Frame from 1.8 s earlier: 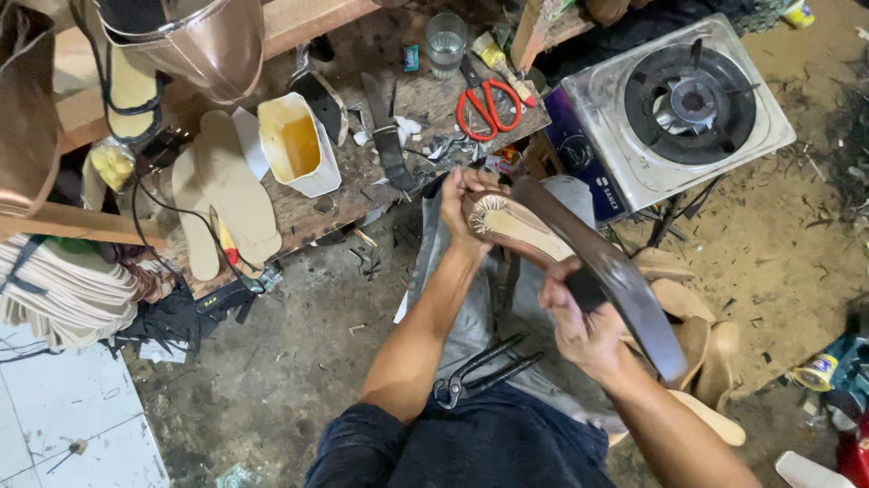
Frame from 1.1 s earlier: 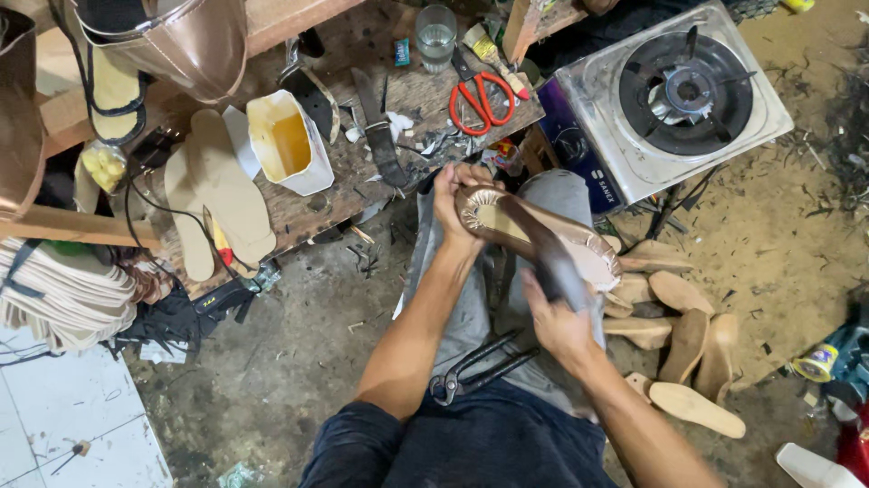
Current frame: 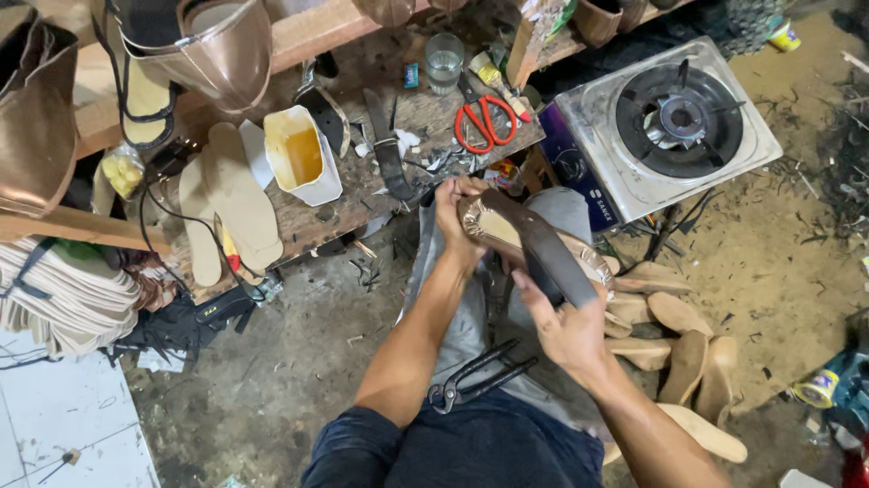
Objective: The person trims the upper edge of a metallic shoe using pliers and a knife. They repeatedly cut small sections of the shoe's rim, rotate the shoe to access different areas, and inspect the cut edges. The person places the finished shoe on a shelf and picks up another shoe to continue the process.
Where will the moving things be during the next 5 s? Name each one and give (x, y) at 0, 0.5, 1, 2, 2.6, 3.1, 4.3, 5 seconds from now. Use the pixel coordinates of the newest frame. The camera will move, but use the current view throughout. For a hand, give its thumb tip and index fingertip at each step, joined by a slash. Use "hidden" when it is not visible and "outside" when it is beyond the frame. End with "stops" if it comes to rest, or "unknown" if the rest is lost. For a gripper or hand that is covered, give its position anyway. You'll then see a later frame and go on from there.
metallic bronze shoe on a wooden last: (523, 240) (528, 247) (519, 253) (501, 283) (497, 280) (497, 279) (487, 281) (489, 284)
cobbler's hammer with black handle: (546, 260) (548, 269) (624, 276) (687, 325) (581, 291) (681, 362) (611, 298) (632, 317)
left hand: (448, 175)/(470, 192) (445, 175)/(467, 191) (528, 228)/(458, 190) (549, 273)/(552, 211) (540, 264)/(549, 204) (540, 267)/(543, 212) (529, 262)/(535, 219) (533, 267)/(536, 219)
right hand: (521, 288)/(527, 271) (534, 284)/(537, 272) (581, 279)/(577, 281) (610, 326)/(622, 313) (572, 311)/(587, 296) (600, 341)/(610, 320) (574, 296)/(576, 301) (578, 317)/(575, 318)

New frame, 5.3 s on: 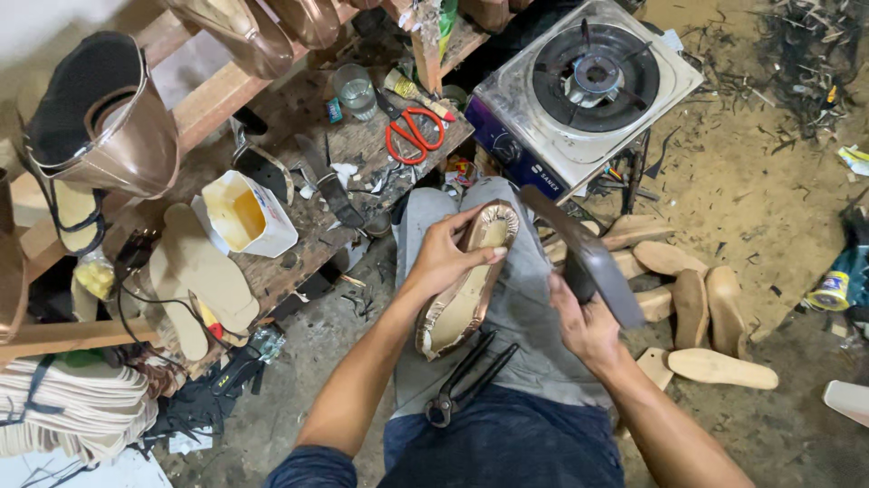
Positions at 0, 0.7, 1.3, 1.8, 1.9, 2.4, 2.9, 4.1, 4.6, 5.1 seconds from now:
metallic bronze shoe on a wooden last: (467, 282) (471, 237) (493, 273) (488, 281) (486, 281) (414, 222) (386, 197) (379, 208) (392, 219) (412, 224)
cobbler's hammer with black handle: (584, 264) (567, 397) (565, 383) stops
black metal pincer pliers: (464, 382) (464, 382) (464, 382) (464, 382) (464, 382) (457, 391) (458, 392) (554, 185) (571, 158) (575, 152)
left hand: (501, 254)/(490, 205) (494, 237)/(462, 166) (518, 316)/(480, 227) (508, 344)/(448, 247) (420, 299)/(418, 238) (389, 230)/(352, 192) (399, 201)/(364, 181) (388, 204)/(354, 183) (419, 224)/(383, 194) (438, 227)/(414, 197)
right hand: (554, 278)/(559, 271) (586, 327)/(594, 323) (514, 279)/(514, 242) (510, 293)/(513, 255) (510, 290)/(513, 258) (486, 410)/(481, 387) (472, 413)/(465, 394) (552, 197)/(559, 203) (561, 183)/(577, 169) (552, 187)/(559, 179)

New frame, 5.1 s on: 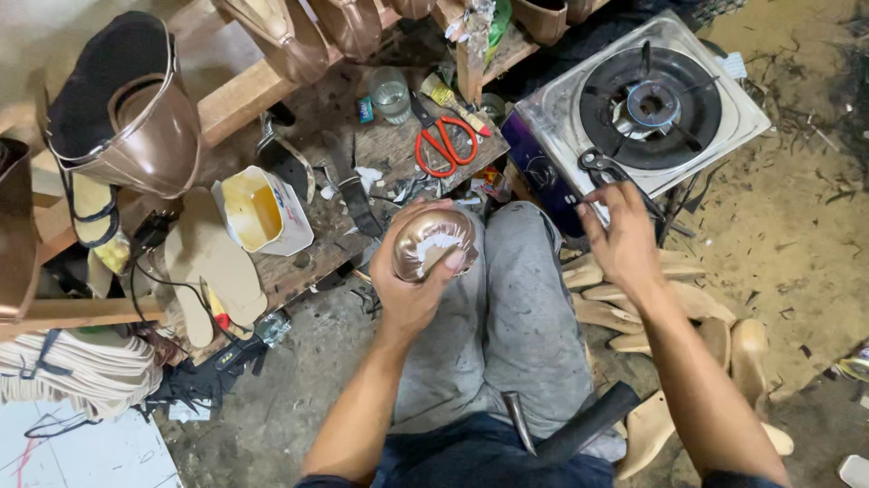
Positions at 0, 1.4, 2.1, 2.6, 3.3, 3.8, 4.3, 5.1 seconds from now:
metallic bronze shoe on a wooden last: (434, 244) (425, 207) (181, 55) (213, 36) (194, 22) (189, 83) stops
left hand: (461, 249)/(440, 213) (494, 263)/(411, 197) (153, 16)/(190, 2) outside (267, 24)/outside (151, 161)/(56, 121) (85, 165)/(49, 166) (216, 251)/(209, 238)
right hand: (585, 211)/(594, 203) (509, 307)/(509, 261) (535, 303)/(536, 275) (526, 299)/(523, 282) (527, 298)/(520, 285) (530, 297)/(524, 286) (529, 294)/(521, 284) (534, 291)/(526, 282)

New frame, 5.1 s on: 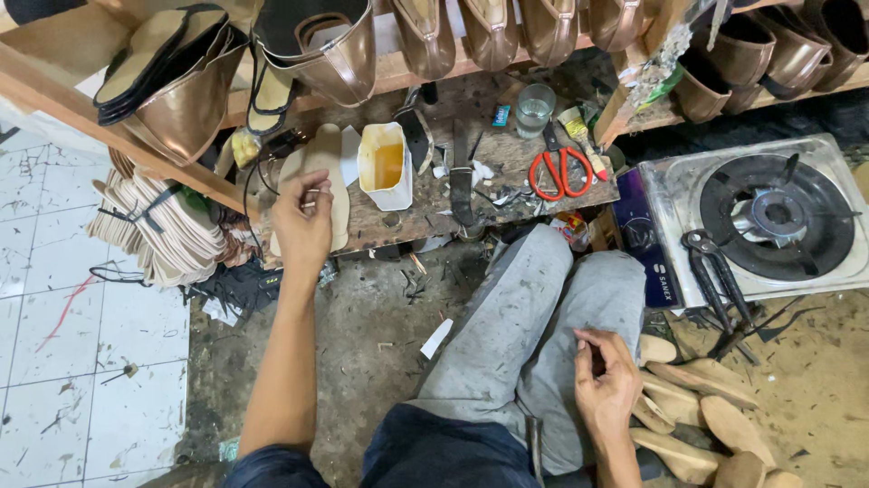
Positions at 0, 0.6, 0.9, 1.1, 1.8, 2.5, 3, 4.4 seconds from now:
tan and black insoles: (272, 92) (272, 92) (272, 92) (272, 92) (278, 86) (361, 122) (570, 234) (546, 275)
left hand: (327, 187)/(326, 174) (546, 307)/(538, 251) (539, 309)/(531, 254) (532, 303)/(530, 251) (279, 81)/(250, 65) (334, 217)/(331, 176) (524, 314)/(522, 270) (521, 279)/(525, 247)
right hand: (586, 343)/(582, 332) (573, 319)/(596, 277) (568, 324)/(586, 286) (568, 322)/(583, 285) (566, 316)/(581, 281) (557, 322)/(569, 288) (539, 311)/(545, 305) (534, 353)/(567, 337)

